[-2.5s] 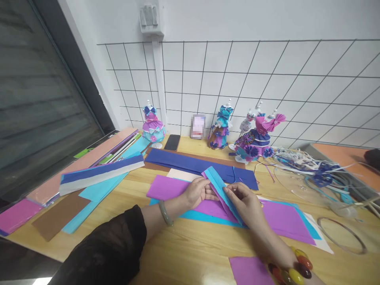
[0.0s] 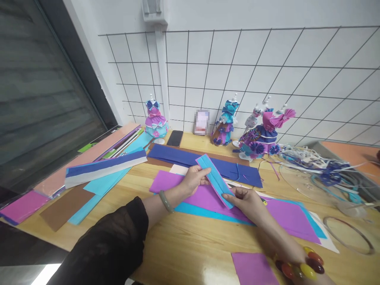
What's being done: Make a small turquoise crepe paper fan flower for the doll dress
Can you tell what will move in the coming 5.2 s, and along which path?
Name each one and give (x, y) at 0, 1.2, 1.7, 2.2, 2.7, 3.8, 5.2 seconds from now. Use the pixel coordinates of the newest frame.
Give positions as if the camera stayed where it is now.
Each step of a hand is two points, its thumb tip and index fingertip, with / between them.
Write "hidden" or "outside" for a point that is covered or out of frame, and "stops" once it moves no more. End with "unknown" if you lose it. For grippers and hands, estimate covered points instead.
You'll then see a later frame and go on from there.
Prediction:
left hand: (213, 168)/(214, 171) (215, 174)/(215, 175) (216, 175)/(218, 177) (217, 176)/(216, 176) (219, 180)/(218, 181) (222, 193)/(223, 191) (222, 206)/(228, 188)
right hand: (223, 195)/(226, 201) (220, 197)/(225, 204) (220, 197)/(223, 203) (224, 202)/(225, 204) (225, 204)/(220, 198) (225, 206)/(219, 195) (225, 200)/(225, 201)

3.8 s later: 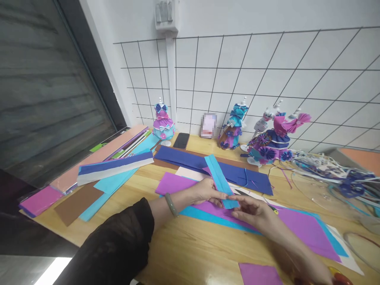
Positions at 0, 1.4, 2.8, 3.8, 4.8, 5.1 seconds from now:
layered turquoise and purple crepe paper strip: (221, 181) (217, 182) (221, 179) (221, 179) (232, 173) (233, 177)
left hand: (230, 198)/(230, 197) (230, 212)/(236, 193) (236, 208)/(237, 204) (234, 210)/(235, 203) (236, 197)/(233, 193) (234, 196)/(235, 191)
right hand: (233, 213)/(226, 200) (233, 206)/(233, 207) (234, 204)/(235, 192) (234, 209)/(233, 207) (237, 199)/(235, 192) (239, 200)/(234, 193)

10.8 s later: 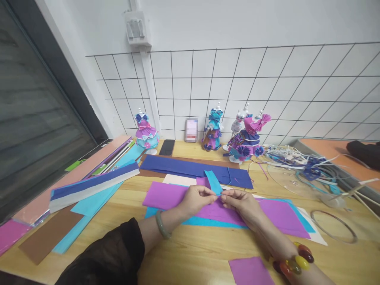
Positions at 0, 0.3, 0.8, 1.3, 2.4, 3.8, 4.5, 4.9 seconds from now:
left hand: (220, 198)/(216, 198) (220, 200)/(216, 191) (219, 202)/(218, 189) (217, 201)/(217, 188) (218, 198)/(218, 195) (220, 199)/(216, 199) (218, 200)/(217, 195) (217, 199)/(217, 193)

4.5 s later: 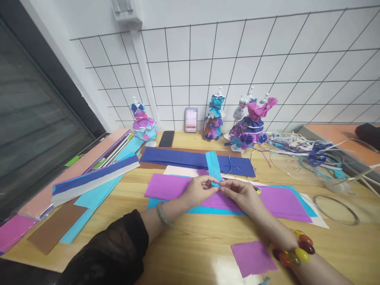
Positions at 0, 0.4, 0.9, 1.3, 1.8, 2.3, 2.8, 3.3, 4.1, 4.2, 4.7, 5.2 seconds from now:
layered turquoise and purple crepe paper strip: (214, 168) (221, 173) (224, 173) (221, 170) (215, 171) (209, 177) (210, 177) (206, 184) (209, 182) (209, 182) (217, 196) (218, 195)
left hand: (220, 189)/(219, 184) (219, 189)/(219, 182) (219, 188)/(220, 186) (220, 189)/(220, 186) (219, 187)/(219, 186) (214, 179)/(214, 169) (200, 166)/(194, 158) (206, 172)/(195, 159) (211, 176)/(213, 179) (213, 178)/(213, 181) (223, 192)/(217, 198) (223, 192)/(215, 198)
right hand: (220, 188)/(219, 186) (222, 188)/(217, 187) (222, 187)/(219, 187) (223, 187)/(219, 185) (222, 188)/(218, 183) (220, 195)/(215, 194) (224, 191)/(221, 189) (220, 201)/(217, 197) (219, 196)/(217, 194) (221, 191)/(221, 191) (230, 181)/(231, 176) (226, 183)/(229, 175)

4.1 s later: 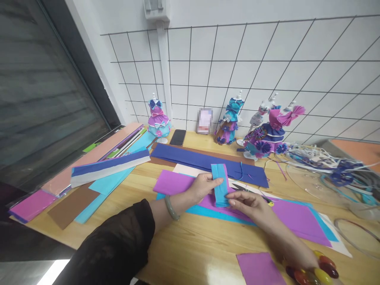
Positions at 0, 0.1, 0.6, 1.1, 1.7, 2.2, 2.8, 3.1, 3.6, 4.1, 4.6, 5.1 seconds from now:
layered turquoise and purple crepe paper strip: (220, 185) (221, 185) (228, 200) (229, 200) (229, 200) (231, 200) (219, 180) (219, 179) (220, 179) (221, 181) stops
left hand: (224, 179)/(224, 183) (225, 181)/(224, 185) (235, 198)/(227, 203) (235, 198)/(225, 202) (236, 202)/(235, 202) (237, 206)/(237, 204) (225, 178)/(226, 178) (227, 179)/(225, 182) (228, 181)/(226, 183) (227, 182)/(228, 185) (230, 192)/(229, 185) (230, 192)/(230, 188)
right hand: (231, 201)/(227, 199) (234, 196)/(232, 196) (244, 187)/(244, 183) (239, 189)/(243, 182) (239, 189)/(242, 179) (240, 188)/(242, 179) (227, 203)/(226, 180) (229, 200)/(224, 190) (228, 200)/(224, 194) (231, 201)/(225, 198) (233, 200)/(226, 197) (231, 202)/(226, 195)

